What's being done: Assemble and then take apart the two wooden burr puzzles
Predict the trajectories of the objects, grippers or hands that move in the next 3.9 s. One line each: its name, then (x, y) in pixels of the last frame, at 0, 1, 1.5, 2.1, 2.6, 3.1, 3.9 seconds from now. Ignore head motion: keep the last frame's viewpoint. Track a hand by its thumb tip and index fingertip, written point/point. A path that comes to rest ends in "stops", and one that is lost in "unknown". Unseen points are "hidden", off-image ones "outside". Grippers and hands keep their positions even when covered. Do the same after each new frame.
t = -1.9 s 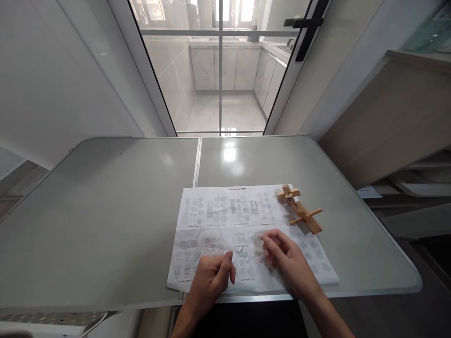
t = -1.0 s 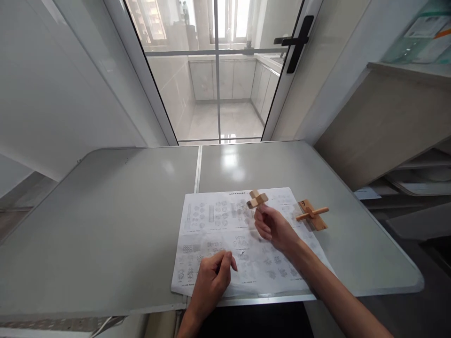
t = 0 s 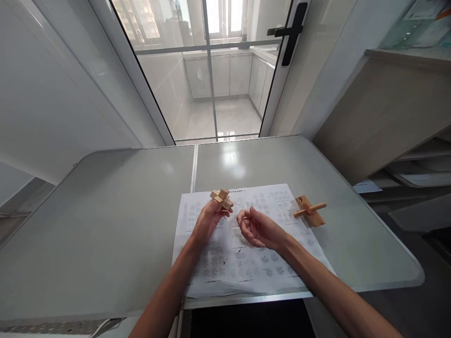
light wooden notched puzzle piece: (221, 198) (233, 218) (232, 221) (238, 220) (239, 221) (239, 221) (233, 212)
light wooden notched puzzle piece: (216, 195) (226, 216) (227, 216) (231, 220) (232, 222) (231, 221) (229, 210)
light wooden notched puzzle piece: (225, 201) (238, 213) (237, 216) (242, 215) (243, 216) (243, 215) (237, 210)
left hand: (216, 199)/(230, 201) (241, 232)/(229, 221) (240, 234)/(224, 222) (245, 233)/(235, 215) (245, 233)/(234, 216) (245, 234)/(234, 216) (234, 213)/(234, 221)
right hand: (247, 206)/(239, 223) (240, 219)/(245, 232) (240, 223)/(245, 238) (239, 223)/(240, 228) (242, 223)/(241, 228) (242, 223)/(242, 228) (242, 215)/(246, 224)

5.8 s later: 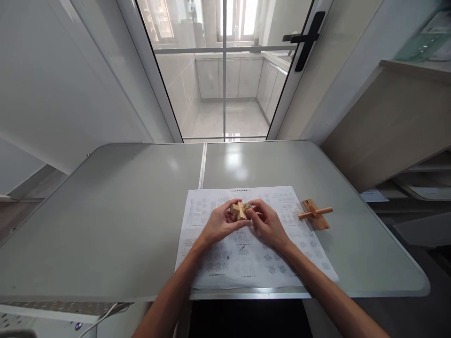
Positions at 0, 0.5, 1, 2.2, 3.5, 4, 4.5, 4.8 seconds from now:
left hand: (250, 222)/(244, 203) (251, 225)/(245, 205) (250, 223)/(245, 203) (247, 221)/(244, 202) (246, 222)/(242, 195) (246, 224)/(243, 199) (247, 227)/(243, 198) (247, 221)/(241, 194)
right hand: (248, 210)/(245, 208) (247, 213)/(244, 211) (247, 211)/(245, 209) (246, 214)/(247, 211) (244, 215)/(242, 210) (242, 218)/(241, 218) (242, 220)/(243, 221) (237, 227)/(241, 228)

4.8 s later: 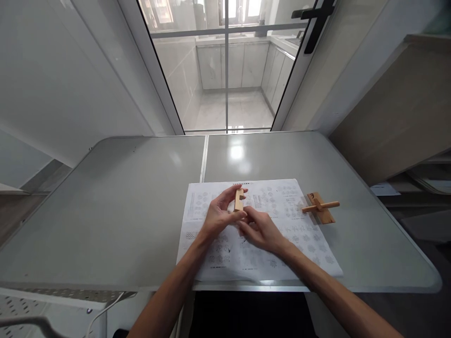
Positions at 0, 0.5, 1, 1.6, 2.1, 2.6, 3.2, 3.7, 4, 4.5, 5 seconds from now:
light wooden notched puzzle piece: (239, 200) (211, 195) (203, 197) (195, 199) stops
light wooden notched puzzle piece: (234, 204) (233, 204) (232, 208) (233, 220) (229, 230) (183, 212) (189, 205) stops
light wooden notched puzzle piece: (245, 204) (241, 204) (240, 209) (241, 220) (243, 229) (211, 198) (201, 193) stops
left hand: (248, 216)/(242, 187) (219, 199)/(209, 185) (222, 219)/(217, 187) (248, 237)/(243, 209) (232, 231)/(232, 217) (195, 215)/(183, 203) (195, 220)/(180, 202) (221, 243)/(219, 256) (218, 239)/(218, 253) (219, 238)/(220, 252) (227, 238)/(225, 252)
right hand: (237, 221)/(241, 222) (241, 209)/(240, 210) (242, 208)/(241, 214) (243, 219)/(248, 230) (240, 233)/(257, 243) (216, 198)/(219, 203) (230, 223)/(227, 219) (270, 243)/(264, 241) (268, 242)/(263, 242) (270, 239)/(265, 240) (278, 236)/(273, 235)

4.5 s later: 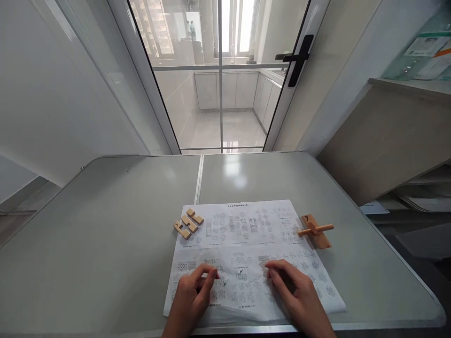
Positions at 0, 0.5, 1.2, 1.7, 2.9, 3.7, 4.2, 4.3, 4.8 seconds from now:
brown slotted wooden puzzle slat: (316, 232) (316, 232) (316, 232) (316, 232) (294, 234) (226, 295) (230, 291) stops
brown notched wooden puzzle slat: (316, 230) (316, 230) (316, 230) (316, 230) (294, 232) (229, 302) (234, 300) stops
brown notched wooden puzzle slat: (313, 226) (313, 226) (313, 226) (313, 226) (300, 229) (229, 294) (234, 292) (234, 290) (236, 288)
left hand: (217, 269)/(217, 285) (225, 268)/(223, 285) (227, 269)/(226, 286) (228, 269)/(226, 287) (226, 272)/(226, 288) outside/(233, 265) outside/(236, 266) outside/(236, 266) (247, 334)/(235, 263)
right hand: (271, 270)/(265, 270) (278, 265)/(273, 263) (277, 264)/(272, 264) (278, 264)/(273, 265) (295, 239)/(295, 262) (238, 289)/(249, 314) (244, 277)/(247, 302) (243, 277)/(245, 299) (242, 275)/(238, 285)

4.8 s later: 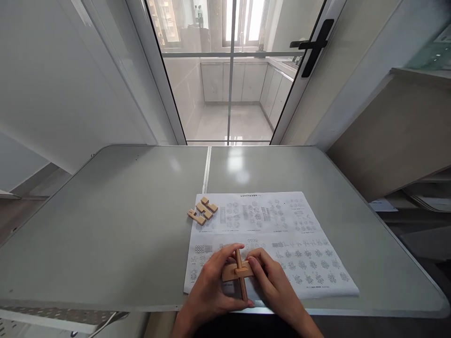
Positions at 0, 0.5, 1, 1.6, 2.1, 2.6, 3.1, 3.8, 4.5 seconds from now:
brown slotted wooden puzzle slat: (237, 271) (237, 271) (238, 268) (267, 244) (271, 246) stops
brown notched wooden puzzle slat: (242, 279) (242, 280) (245, 281) (244, 276) (244, 277) (243, 281) (232, 280) (225, 273) (219, 261)
brown notched wooden puzzle slat: (242, 271) (243, 273) (243, 270) (244, 265) (242, 264) (240, 266) (233, 262) (233, 255) (229, 244)
left hand: (254, 311)/(242, 247) (253, 312)/(245, 249) (251, 308)/(242, 250) (251, 309)/(242, 249) (253, 311)/(239, 247) (254, 313)/(239, 250) (242, 302)/(230, 243) (230, 299)/(225, 242) (222, 271)/(221, 232)
right hand: (250, 258)/(245, 268) (249, 261)/(245, 266) (250, 257)/(246, 265) (281, 241)/(275, 244) (280, 248)/(281, 247) (254, 291)/(244, 252) (241, 278)/(233, 251) (238, 266)/(237, 249) (240, 256)/(236, 254)

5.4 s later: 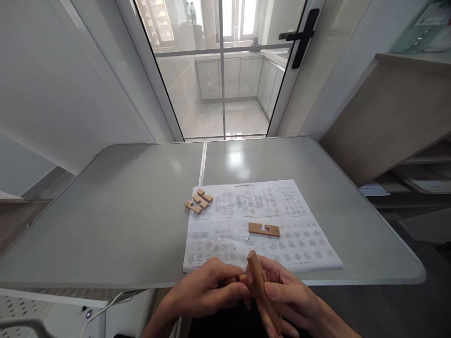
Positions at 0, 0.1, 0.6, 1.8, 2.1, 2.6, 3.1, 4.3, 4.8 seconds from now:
brown slotted wooden puzzle slat: (264, 229) (264, 229) (264, 229) (264, 229) (273, 222) (276, 224) (218, 218) (204, 214) (204, 215)
brown notched wooden puzzle slat: (238, 280) (239, 279) (242, 253) (262, 239) (269, 243) (244, 242) (221, 241) (202, 235) (200, 236)
brown notched wooden puzzle slat: (262, 289) (263, 291) (330, 264) (267, 230) (273, 230) (275, 228) (218, 229) (201, 224) (200, 225)
left hand: (252, 289)/(247, 312) (254, 293)/(245, 314) (248, 255)/(242, 274) (257, 229)/(253, 224) (274, 234)/(273, 217) (272, 238)/(275, 218) (221, 233)/(222, 217) (197, 221)/(189, 209) (190, 217)/(188, 210)
right hand: (266, 286)/(246, 283) (268, 289)/(248, 286) (319, 255)/(293, 267) (277, 218)/(270, 218) (284, 215)/(276, 211) (283, 215)/(279, 208) (281, 216)/(278, 210) (280, 216)/(276, 213) (279, 217)/(276, 214)

